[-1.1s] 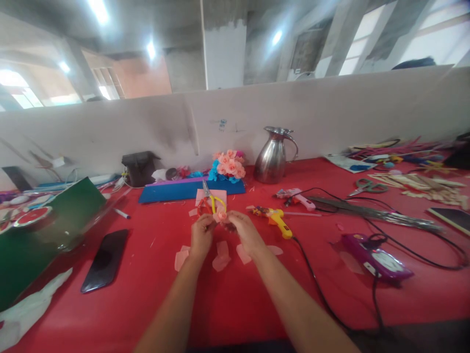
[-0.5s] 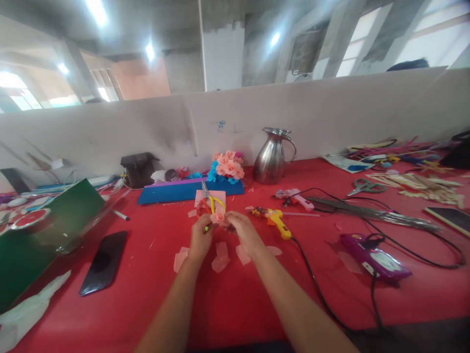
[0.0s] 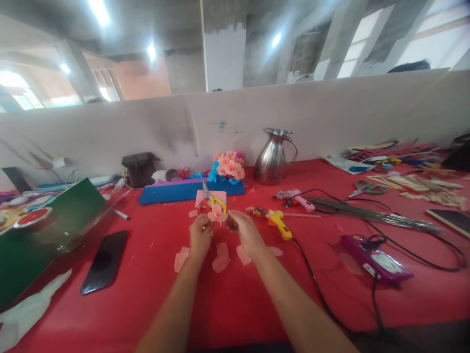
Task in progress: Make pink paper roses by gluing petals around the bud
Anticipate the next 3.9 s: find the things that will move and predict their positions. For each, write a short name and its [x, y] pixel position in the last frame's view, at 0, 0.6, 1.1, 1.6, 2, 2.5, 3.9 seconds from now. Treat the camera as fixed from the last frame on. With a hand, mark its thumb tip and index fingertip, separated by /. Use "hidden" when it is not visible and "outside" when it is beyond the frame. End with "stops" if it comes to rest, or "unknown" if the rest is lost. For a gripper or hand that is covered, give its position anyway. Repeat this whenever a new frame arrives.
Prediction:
pink paper rose: [217, 215] [220, 217] [222, 219] [223, 221] [223, 221] [216, 216] [210, 208]
right hand: [228, 213]/[226, 220] [220, 226]/[215, 226] [222, 226]/[219, 229] [223, 227]/[221, 231] [222, 227]/[218, 229] [219, 224]/[213, 226] [221, 220]/[217, 222]

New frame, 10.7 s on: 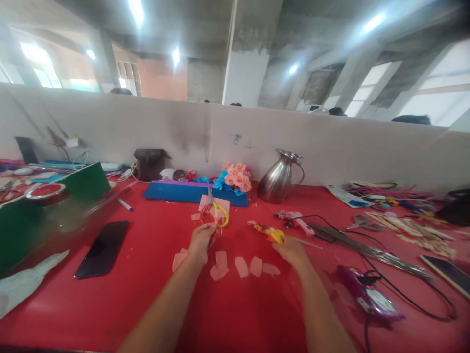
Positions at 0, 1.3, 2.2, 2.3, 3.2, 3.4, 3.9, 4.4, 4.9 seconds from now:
yellow hot glue gun: [274, 234] [243, 231] [243, 232] [243, 232] [243, 232] [243, 232] [243, 234] [272, 232] [284, 242]
right hand: [274, 244]/[275, 243] [238, 239]/[239, 234] [239, 239]/[240, 241] [239, 240]/[239, 240] [240, 239]/[241, 238] [240, 238]/[241, 239] [242, 240]/[240, 233] [263, 241]/[265, 239] [251, 252]/[249, 252]

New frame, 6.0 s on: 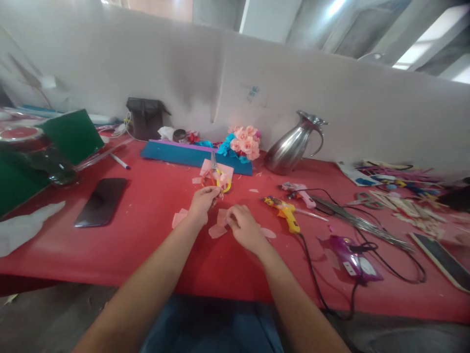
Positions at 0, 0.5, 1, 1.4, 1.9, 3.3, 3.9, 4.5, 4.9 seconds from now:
pink paper rose: [222, 183] [225, 187] [234, 188] [235, 189] [235, 189] [226, 185] stops
left hand: [222, 189]/[220, 192] [226, 190]/[223, 195] [232, 198]/[229, 200] [233, 198]/[230, 200] [231, 198]/[228, 198] [223, 190]/[221, 192] stops
right hand: [231, 219]/[228, 222] [233, 214]/[233, 216] [237, 214]/[234, 216] [237, 211]/[237, 210] [240, 212]/[238, 215] [232, 236]/[228, 238] [232, 232]/[227, 230] [219, 235]/[214, 238] [218, 226]/[217, 231]

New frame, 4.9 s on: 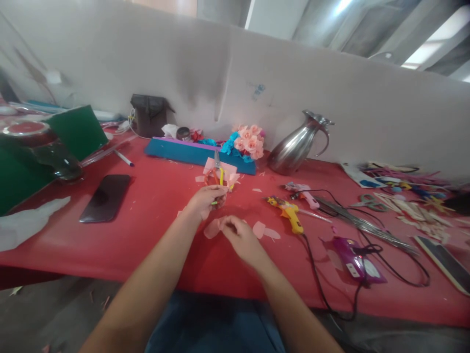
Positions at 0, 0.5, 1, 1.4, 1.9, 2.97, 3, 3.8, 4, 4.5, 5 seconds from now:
pink paper rose: [231, 182] [233, 184] [230, 183] [231, 177] [239, 179] [240, 180] [240, 180] [241, 180] [241, 181] [244, 182] [238, 182]
pink paper petal: [225, 222] [236, 209] [233, 216] [230, 222] [236, 195] [238, 188] [238, 188] [238, 186] [238, 186] hidden hidden
left hand: [228, 190]/[227, 191] [231, 191]/[228, 192] [226, 190]/[225, 190] [230, 183]/[228, 191] [237, 189]/[237, 191] [238, 190]/[240, 191] [238, 190]/[240, 191] [240, 193]/[242, 191] [240, 193]/[242, 191] [240, 192]/[239, 190] [234, 191]/[232, 193]
right hand: [222, 224]/[221, 230] [242, 211]/[245, 214] [221, 231]/[217, 227] [232, 208]/[232, 208] [241, 200]/[242, 194] [241, 188]/[242, 191] [241, 188]/[243, 191] [243, 188]/[240, 188] [241, 190]/[240, 190] [244, 190]/[242, 189] [235, 193]/[235, 190]

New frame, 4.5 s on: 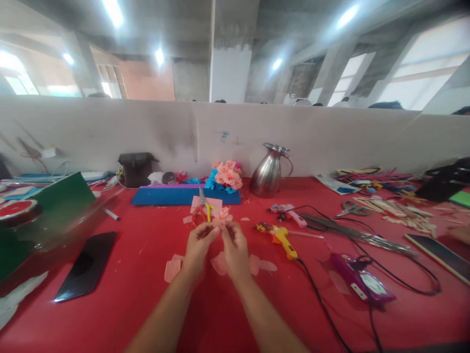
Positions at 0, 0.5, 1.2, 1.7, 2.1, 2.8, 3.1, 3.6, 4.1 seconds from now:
pink paper rose: [222, 218] [217, 219] [217, 220] [221, 221] [218, 222] [220, 221] [222, 221] [219, 224] [217, 229]
left hand: [219, 229]/[220, 226] [215, 228]/[214, 230] [213, 225]/[212, 231] [217, 227]/[218, 231] [220, 232]/[221, 224] [221, 232]/[222, 226] [220, 231]/[219, 228] [220, 234]/[220, 225] [218, 233]/[219, 229]
right hand: [223, 225]/[223, 224] [216, 230]/[217, 227] [215, 232]/[213, 231] [216, 231]/[214, 229] [219, 232]/[217, 229] [227, 225]/[225, 227] [228, 225]/[225, 225] [228, 229]/[225, 228] [232, 227]/[228, 232]

